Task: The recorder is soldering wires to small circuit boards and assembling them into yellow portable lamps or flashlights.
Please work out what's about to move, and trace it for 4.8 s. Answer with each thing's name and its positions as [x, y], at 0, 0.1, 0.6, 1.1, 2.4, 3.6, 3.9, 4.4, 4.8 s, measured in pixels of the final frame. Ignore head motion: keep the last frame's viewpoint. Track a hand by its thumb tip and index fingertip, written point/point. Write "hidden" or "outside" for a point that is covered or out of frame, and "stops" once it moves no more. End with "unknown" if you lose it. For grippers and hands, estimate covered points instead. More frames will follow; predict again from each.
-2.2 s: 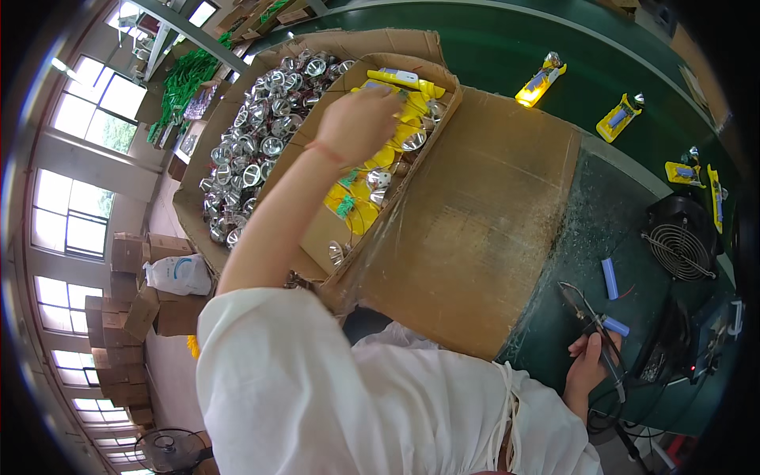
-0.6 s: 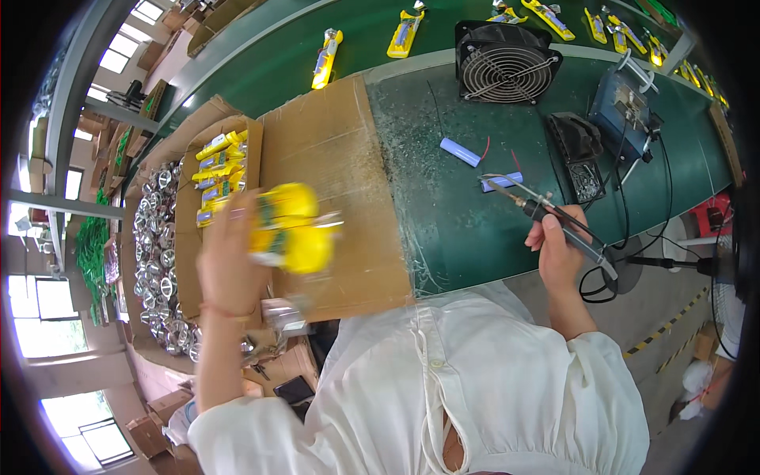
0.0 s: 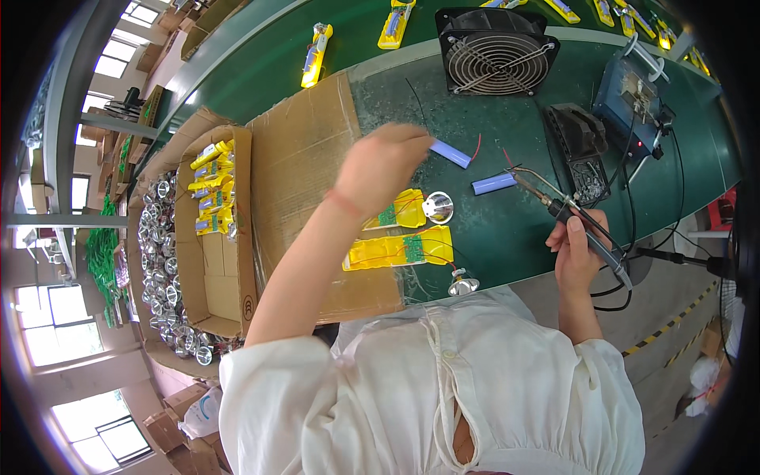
soldering iron with solder feeder: [579, 229] [582, 232] [553, 230] [535, 252] [501, 252] [484, 250] [493, 252] [510, 245] [508, 246]
purple cylindrical battery with wires: [450, 153] [453, 158] [347, 231] [384, 251] [363, 268] stops
left hand: [422, 156]/[431, 140] [444, 150]/[454, 139] [340, 235]/[336, 224] [380, 260]/[379, 242] [381, 211]/[384, 206] [381, 219]/[380, 214] [381, 217]/[380, 214] [388, 211]/[386, 211] [386, 219]/[375, 211]
right hand: [574, 215]/[574, 212] [576, 217]/[575, 215] [547, 227]/[550, 214] [516, 243]/[523, 229] [476, 248]/[485, 237] [458, 246]/[466, 236] [469, 245]/[477, 234] [490, 239]/[496, 229] [484, 240]/[492, 230]

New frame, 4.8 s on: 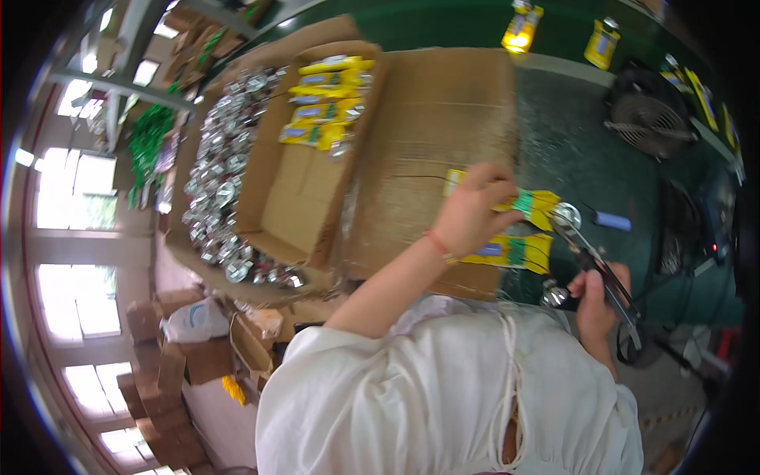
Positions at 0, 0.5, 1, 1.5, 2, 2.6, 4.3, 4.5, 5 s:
soldering iron with solder feeder: [606, 283] [599, 290] [596, 285] [592, 282] [590, 281] [605, 276] [621, 268] [623, 271] [603, 295]
yellow lamp housing with circuit board: [518, 202] [510, 198] [510, 198] [511, 199] [508, 202] [512, 195] [445, 34] stops
yellow lamp housing with circuit board: [505, 252] [505, 252] [505, 252] [505, 252] [505, 252] [505, 252] [504, 256] [500, 232] [491, 224]
purple cylindrical battery with wires: [488, 249] [488, 249] [488, 249] [488, 249] [488, 249] [488, 249] hidden [487, 232] hidden
left hand: [517, 209]/[511, 196] [477, 194]/[486, 182] [488, 195]/[499, 184] [505, 210]/[508, 208] [504, 216]/[504, 212] [504, 204]/[501, 203] [476, 277]/[495, 247] [472, 245]/[491, 222] [490, 231]/[494, 222]
right hand: [591, 269]/[597, 263] [584, 275]/[590, 267] [581, 273]/[588, 267] [576, 265]/[583, 261] [574, 262]/[579, 258] [588, 259]/[593, 255] [609, 248]/[614, 248] [611, 252]/[616, 251] [588, 272]/[594, 269]

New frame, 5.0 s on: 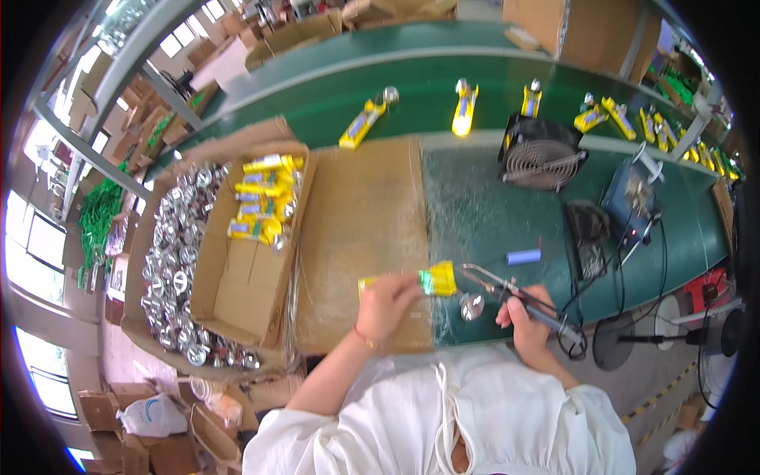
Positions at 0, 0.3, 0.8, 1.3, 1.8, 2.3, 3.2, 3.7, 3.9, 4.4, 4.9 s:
soldering iron with solder feeder: [532, 310] [513, 311] [506, 312] [514, 311] [519, 312] [519, 312] [510, 310] [509, 310] [514, 309] [533, 296] [549, 274]
yellow lamp housing with circuit board: [416, 281] [416, 272] [415, 278] [416, 277] [416, 278] [409, 278] [415, 278] [415, 280] [416, 280] [420, 277] [371, 103]
purple cylindrical battery with wires: hidden hidden hidden hidden [405, 281] [392, 281] hidden hidden hidden [407, 281] [363, 114]
left hand: [417, 288]/[418, 281] [412, 281]/[412, 275] [417, 286]/[414, 283] [416, 285]/[415, 281] [419, 282]/[416, 273] [358, 300]/[359, 286] [414, 287]/[415, 282] [414, 288]/[414, 284] [415, 289]/[415, 285] [408, 292]/[415, 265] [366, 132]/[352, 118]
right hand: [512, 297]/[517, 293] [492, 306]/[499, 300] [482, 304]/[486, 298] [493, 300]/[499, 295] [498, 305]/[503, 299] [499, 304]/[504, 298] [487, 303]/[492, 298] [487, 301]/[492, 298] [491, 302]/[496, 297] [516, 286]/[521, 281] [535, 261]/[535, 260]

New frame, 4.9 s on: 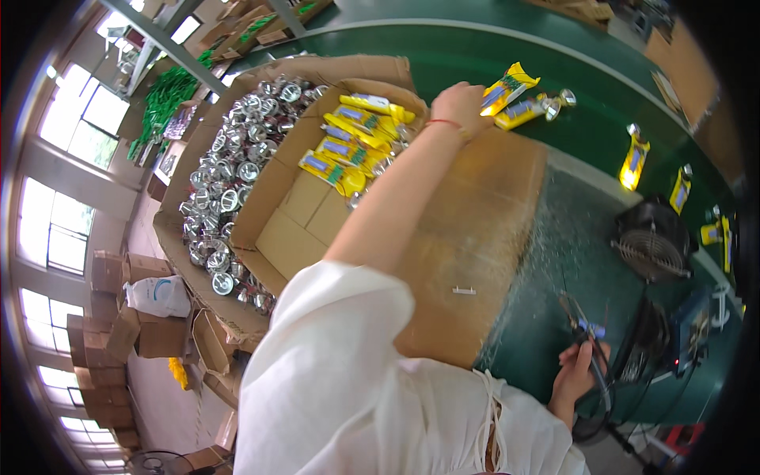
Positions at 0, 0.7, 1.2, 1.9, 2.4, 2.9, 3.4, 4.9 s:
soldering iron with solder feeder: [594, 360] [589, 347] [589, 352] [588, 352] [590, 357] [599, 379] hidden [587, 373]
yellow lamp housing with circuit board: [354, 133] [354, 133] [369, 144] [367, 135] [422, 152] [516, 257] [488, 251] [501, 274]
yellow lamp housing with circuit board: [349, 153] [349, 153] hidden hidden hidden [514, 275] [506, 313] [506, 313]
yellow lamp housing with circuit board: [332, 173] [332, 173] [352, 165] [352, 157] [396, 183] [473, 254] [451, 339] [456, 343]
left hand: [493, 119]/[482, 96] [329, 157]/[350, 114] [360, 170]/[376, 128] [363, 158]/[377, 126] [403, 194]/[427, 138] [497, 275]/[526, 235] [483, 352]/[511, 324] [474, 267]/[486, 259]
right hand: [590, 341]/[590, 338] [586, 334]/[586, 331] [584, 336]/[585, 333] [582, 335]/[584, 335] [583, 336]/[584, 333] [600, 365]/[599, 361] unknown

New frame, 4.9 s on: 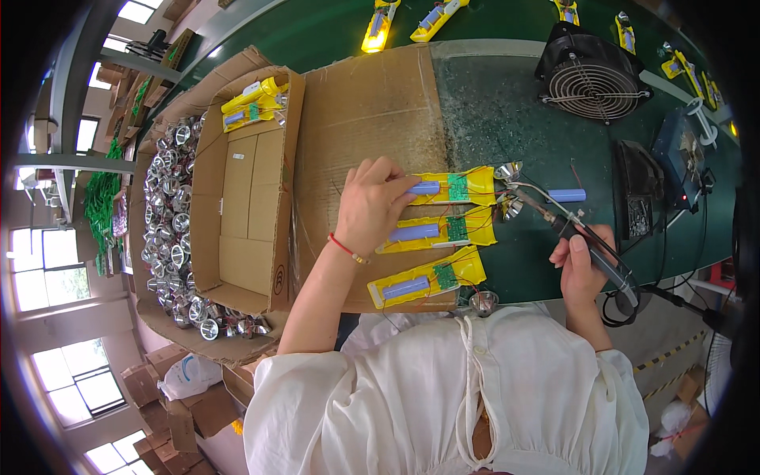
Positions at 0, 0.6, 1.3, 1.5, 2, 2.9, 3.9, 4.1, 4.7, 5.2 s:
soldering iron with solder feeder: [589, 249] [562, 250] [549, 244] [548, 246] [561, 247] [584, 261] [574, 257] [575, 257] [569, 255] [557, 243]
yellow lamp housing with circuit board: [439, 188] [450, 184] [455, 188] [456, 187] [455, 187] [436, 187] [436, 187] [436, 187] [451, 186] [449, 188]
left hand: [409, 195]/[416, 181] [443, 203]/[450, 193] [445, 199]/[438, 199] [447, 198]/[438, 195] [448, 197]/[435, 193] [385, 214]/[371, 213] [347, 204]/[342, 201] [343, 209]/[334, 206] [442, 184]/[440, 178] [447, 201]/[446, 197]
right hand: [575, 233]/[577, 228] [538, 234]/[545, 227] [524, 231]/[531, 226] [523, 231]/[529, 227] [539, 232]/[544, 224] [561, 243]/[565, 235] [554, 242]/[560, 234] [556, 241]/[561, 235] [545, 237]/[549, 229] [530, 230]/[535, 224]

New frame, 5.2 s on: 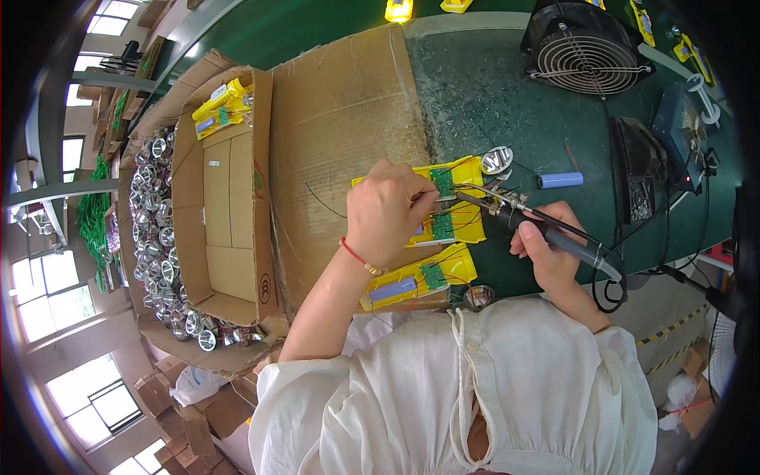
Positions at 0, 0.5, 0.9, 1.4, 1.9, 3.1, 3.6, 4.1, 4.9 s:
soldering iron with solder feeder: [552, 236] [547, 235] [564, 236] [587, 238] [598, 232] [595, 240] [596, 233] [596, 231] [593, 227]
yellow lamp housing with circuit board: [432, 179] [434, 181] [434, 180] [426, 177] [389, 109] [385, 107] [389, 105] [388, 106] [394, 109]
yellow lamp housing with circuit board: [437, 226] [437, 226] [437, 226] [437, 226] [421, 228] [417, 175] stops
left hand: [430, 194]/[429, 190] [432, 194]/[429, 194] [431, 192]/[428, 193] [391, 198]/[402, 159] [407, 241]/[402, 204] [314, 138]/[321, 122] [331, 122]/[335, 106] [335, 127]/[331, 109] [344, 146]/[334, 118]
right hand: [522, 222]/[527, 215] [518, 223]/[526, 216] [539, 220]/[543, 213] [564, 218]/[566, 211] [579, 212]/[580, 205] [576, 216]/[578, 211] [578, 211]/[578, 206] stops

